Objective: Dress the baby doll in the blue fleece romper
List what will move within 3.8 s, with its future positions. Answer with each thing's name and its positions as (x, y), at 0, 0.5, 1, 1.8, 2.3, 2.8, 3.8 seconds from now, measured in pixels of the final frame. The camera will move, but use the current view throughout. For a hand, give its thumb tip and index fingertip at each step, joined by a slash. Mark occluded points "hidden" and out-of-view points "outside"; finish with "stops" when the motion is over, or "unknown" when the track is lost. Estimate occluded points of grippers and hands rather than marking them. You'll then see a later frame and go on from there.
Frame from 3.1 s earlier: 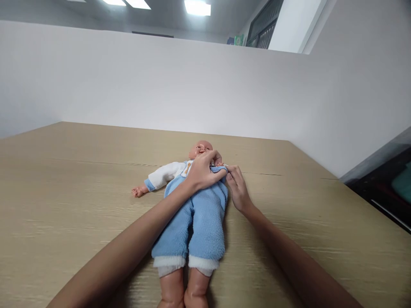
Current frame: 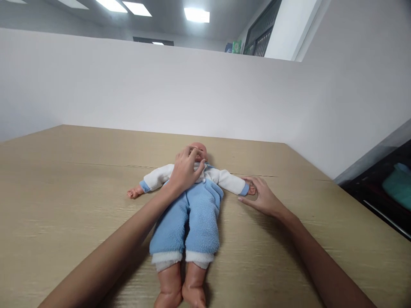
baby doll in blue fleece romper: (195, 195) (191, 195) (193, 196) (194, 195) (196, 198) (191, 194) (165, 179)
left hand: (204, 161)/(203, 157) (173, 177)/(172, 179) (168, 176)/(172, 179) (197, 171)/(196, 167) (223, 185)/(225, 175) (207, 160)/(208, 155) unknown
right hand: (241, 197)/(242, 178) (216, 185)/(214, 186) (222, 179)/(219, 183) (241, 194)/(244, 179) (240, 190)/(242, 173) (219, 201)/(214, 185) (182, 178)/(184, 185)

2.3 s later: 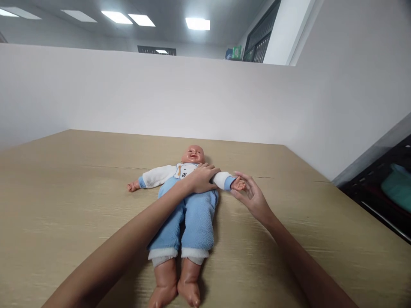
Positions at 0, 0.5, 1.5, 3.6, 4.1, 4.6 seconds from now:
baby doll in blue fleece romper: (192, 198) (187, 194) (162, 180) hidden hidden (182, 181)
left hand: (219, 186)/(221, 176) (203, 161)/(204, 157) unknown
right hand: (234, 191)/(237, 174) (214, 201)/(210, 185) (178, 179)/(181, 186) (195, 187)/(194, 183) (220, 192)/(222, 189) (216, 197)/(216, 192)

